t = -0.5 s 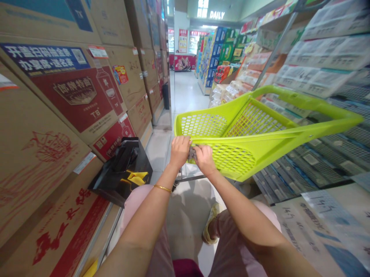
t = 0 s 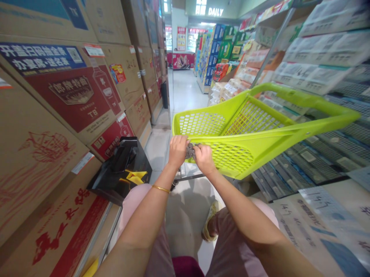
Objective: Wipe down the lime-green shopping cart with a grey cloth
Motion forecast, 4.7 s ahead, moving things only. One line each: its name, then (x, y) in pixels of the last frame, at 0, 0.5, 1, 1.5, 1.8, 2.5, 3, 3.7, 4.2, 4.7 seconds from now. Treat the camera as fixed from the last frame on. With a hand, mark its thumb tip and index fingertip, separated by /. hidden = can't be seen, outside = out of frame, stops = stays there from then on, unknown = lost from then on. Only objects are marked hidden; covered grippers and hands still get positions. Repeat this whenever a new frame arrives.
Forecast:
right hand: (195, 152)/(193, 147) (194, 153)/(191, 149) (193, 153)/(192, 148) (193, 157)/(191, 151) (197, 153)/(193, 151) (193, 153)/(188, 150) (192, 156)/(189, 153) (194, 148)/(191, 145) (187, 164)/(186, 162) (196, 147)/(193, 144)

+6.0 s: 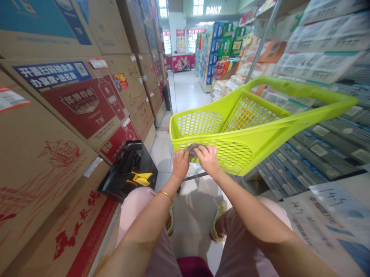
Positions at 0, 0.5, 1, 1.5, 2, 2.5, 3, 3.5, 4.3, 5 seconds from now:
lime-green shopping cart: (241, 134) (240, 135) (239, 134) (238, 134) (238, 134) (237, 134) (235, 133) (235, 134) (234, 133) (231, 131)
grey cloth: (194, 149) (192, 158) (191, 149) (190, 159) (191, 148) (191, 157) (193, 141) (190, 159) (189, 151) (192, 143)
right hand: (197, 154)/(194, 150) (194, 161)/(191, 157) (195, 152)/(192, 149) (191, 163)/(190, 160) (195, 149)/(192, 146) (191, 162)/(190, 160) (196, 147)/(192, 144) (190, 164)/(190, 164) (191, 160)/(188, 158) (200, 144)/(195, 141)

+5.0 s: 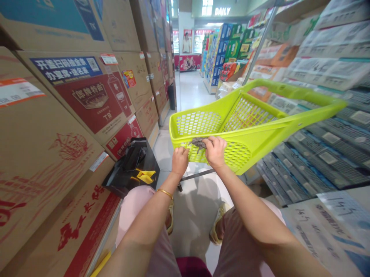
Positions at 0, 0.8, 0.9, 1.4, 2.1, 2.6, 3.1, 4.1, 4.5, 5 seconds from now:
grey cloth: (199, 143) (198, 143) (199, 143) (197, 160) (199, 145) (199, 152) (204, 143) (200, 143) (195, 158) (194, 148)
left hand: (186, 152)/(188, 152) (197, 151)/(196, 152) (195, 151)/(196, 153) (196, 149)/(195, 151) (194, 152)/(194, 154) (196, 152)/(195, 154) (197, 152)/(196, 154) (195, 151)/(194, 152) (192, 150)/(192, 152) (191, 150)/(190, 153)
right hand: (206, 144)/(202, 141) (205, 145)/(200, 142) (205, 145)/(200, 142) (200, 161)/(197, 159) (206, 146)/(201, 144) (205, 155)/(201, 152) (210, 143)/(205, 139) (206, 144)/(201, 142) (197, 160)/(196, 159) (201, 150)/(197, 148)

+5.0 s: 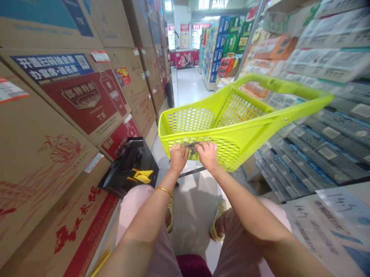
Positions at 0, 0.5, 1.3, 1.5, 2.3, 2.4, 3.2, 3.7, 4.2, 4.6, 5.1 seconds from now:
lime-green shopping cart: (230, 130) (230, 130) (230, 130) (229, 130) (229, 129) (228, 129) (227, 130) (228, 130) (226, 128) (223, 127) (223, 126)
grey cloth: (191, 147) (191, 150) (193, 144) (192, 145) (192, 140) (194, 137) (192, 138) (193, 138) (189, 138) (186, 144) (191, 129)
right hand: (198, 149)/(194, 146) (194, 154)/(191, 152) (199, 145)/(194, 142) (199, 145)/(195, 143) (200, 143)/(195, 140) (202, 140)/(198, 136) (201, 142)/(196, 138) (201, 142)/(196, 137) (197, 142)/(193, 138) (192, 149)/(189, 146) (197, 136)/(193, 131)

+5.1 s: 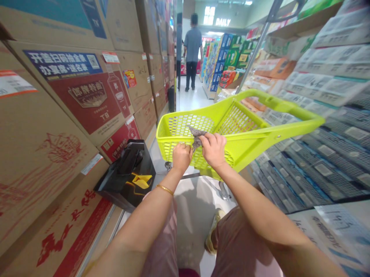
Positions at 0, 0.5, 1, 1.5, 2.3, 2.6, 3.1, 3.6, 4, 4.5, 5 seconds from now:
grey cloth: (197, 136) (195, 157) (197, 144) (196, 155) (192, 157) (198, 144) (196, 149) (191, 156) (198, 139) (195, 150) (203, 140)
right hand: (202, 144)/(199, 139) (194, 163)/(194, 162) (202, 149)/(199, 144) (197, 162)/(192, 157) (196, 162)/(192, 159) (201, 152)/(195, 146) (199, 154)/(195, 148) (195, 161)/(192, 158) (203, 142)/(199, 136) (198, 157)/(194, 153) (207, 144)/(202, 138)

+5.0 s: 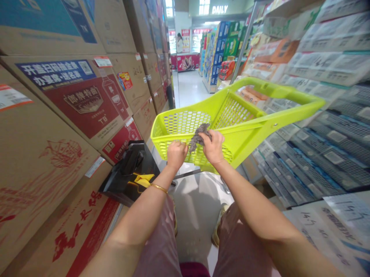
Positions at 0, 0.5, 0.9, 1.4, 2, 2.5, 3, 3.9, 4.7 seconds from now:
grey cloth: (199, 136) (190, 158) (191, 156) (190, 147) (191, 167) (190, 148) (191, 167) (190, 155) (193, 144)
left hand: (187, 146)/(185, 149) (183, 152)/(182, 149) (184, 156)/(182, 153) (182, 155)/(183, 156) stops
right hand: (204, 140)/(198, 134) (195, 159)/(190, 156) (195, 156)/(189, 153) (195, 149)/(191, 146) (192, 166)/(190, 165) (195, 148)/(191, 147) (193, 168)/(191, 168) (193, 161)/(189, 159) (198, 144)/(193, 142)

